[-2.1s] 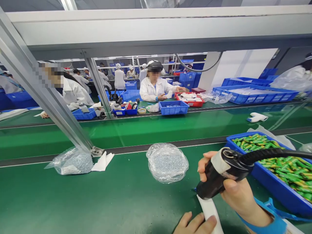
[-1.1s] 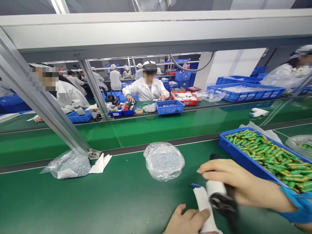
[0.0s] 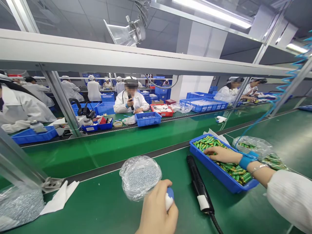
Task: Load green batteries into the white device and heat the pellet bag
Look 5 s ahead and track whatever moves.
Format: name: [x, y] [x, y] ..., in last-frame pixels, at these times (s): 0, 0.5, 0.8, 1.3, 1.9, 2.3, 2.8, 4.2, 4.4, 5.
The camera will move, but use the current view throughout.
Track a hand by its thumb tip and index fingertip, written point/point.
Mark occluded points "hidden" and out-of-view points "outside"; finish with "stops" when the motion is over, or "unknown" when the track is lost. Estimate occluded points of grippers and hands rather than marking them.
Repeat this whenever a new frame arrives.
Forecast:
white and blue thermometer gun: [169, 203] [160, 204] [159, 214] [157, 208] [158, 219] [158, 220] [153, 220] [151, 221] [151, 222] [151, 218]
pair of green batteries: hidden hidden hidden [182, 164] [164, 191] [161, 195] [155, 196] [151, 194] [151, 199] hidden
left hand: [169, 206]/[174, 189] [167, 193]/[158, 180] [160, 181]/[156, 183] [156, 177]/[161, 178] [154, 179]/[162, 181] [154, 180]/[162, 181] [148, 179]/[160, 182] [146, 181]/[159, 180] [140, 186]/[158, 179] [137, 179]/[156, 184]
right hand: [205, 154]/[203, 154] [203, 154]/[204, 155] [202, 148]/[203, 149] [187, 160]/[181, 161] [170, 185]/[159, 193] [166, 184]/[158, 194] [159, 186]/[152, 193] [155, 186]/[150, 191] [156, 184]/[147, 182] [149, 202]/[135, 195]

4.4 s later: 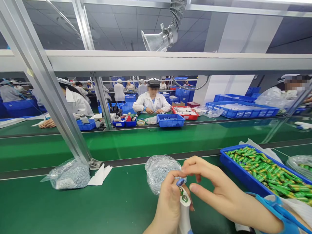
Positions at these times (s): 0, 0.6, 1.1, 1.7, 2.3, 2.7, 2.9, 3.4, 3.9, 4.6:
white and blue thermometer gun: [185, 216] [184, 212] [183, 209] [183, 196] [183, 188] [181, 187] [179, 189] [178, 193] [177, 193] [180, 191]
left hand: [175, 180]/[188, 179] [168, 174]/[185, 184] [170, 175]/[187, 190] [172, 174]/[184, 188] [174, 175]/[186, 190] [173, 178]/[186, 193] [171, 176]/[182, 190] [170, 172]/[181, 185] [170, 172]/[180, 185] [173, 174]/[183, 191]
right hand: [190, 182]/[181, 178] [185, 197]/[167, 187] [190, 209]/[169, 187] [186, 200]/[167, 181] [188, 200]/[168, 179] [183, 191]/[166, 179] [178, 184]/[164, 177] [179, 181]/[166, 175] [179, 187]/[165, 175] [183, 202]/[173, 177]

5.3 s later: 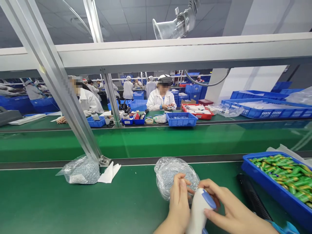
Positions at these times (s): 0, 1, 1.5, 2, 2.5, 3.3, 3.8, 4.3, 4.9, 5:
black electric screwdriver: [254, 201] [254, 201] [258, 174] [260, 154] [262, 139] [271, 141] [272, 141] [264, 141] stops
white and blue thermometer gun: [200, 213] [279, 123] stops
left hand: [181, 178]/[186, 177] [175, 183]/[183, 189] [178, 185]/[185, 190] [177, 185]/[183, 179] [182, 187]/[182, 178] [192, 183]/[183, 165] [176, 176]/[170, 163] [162, 167]/[163, 167] [161, 167]/[158, 162] [161, 170]/[156, 161]

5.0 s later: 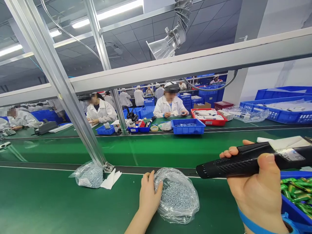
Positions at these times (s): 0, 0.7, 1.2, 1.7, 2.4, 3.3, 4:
black electric screwdriver: [256, 159] [249, 160] [248, 159] [246, 160] [249, 161] stops
clear bag of small silver screws: [176, 196] [174, 186] [175, 194] [175, 192] [175, 194] stops
left hand: [159, 181]/[156, 172] [172, 195]/[179, 195] [187, 216]/[180, 190] [187, 210]/[179, 187] [196, 212]/[183, 186] [182, 217]/[170, 194] [177, 192]/[169, 180]
right hand: [265, 149]/[246, 144] [253, 150]/[239, 145] [246, 149]/[236, 145] [246, 150]/[235, 145] [248, 152]/[237, 146] stops

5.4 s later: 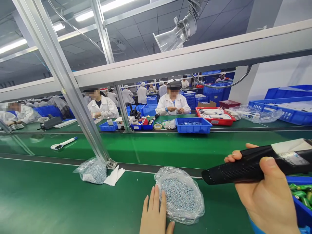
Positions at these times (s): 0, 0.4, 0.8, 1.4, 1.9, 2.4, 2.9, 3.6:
black electric screwdriver: [259, 163] [258, 163] [256, 163] [255, 163] [255, 163] [253, 163] [248, 164] [248, 165]
left hand: [171, 219]/[165, 192] [164, 220]/[169, 216] [167, 224]/[171, 218] [178, 224]/[180, 203] [178, 210]/[179, 195] [172, 194]/[177, 189] [176, 196]/[181, 200] [173, 194]/[179, 198]
right hand: [261, 152]/[251, 147] [262, 152]/[253, 147] [255, 152]/[249, 148] [254, 153]/[246, 148] [252, 152]/[243, 147] [249, 153]/[241, 147] [243, 153]/[236, 148] [241, 154]/[236, 148]

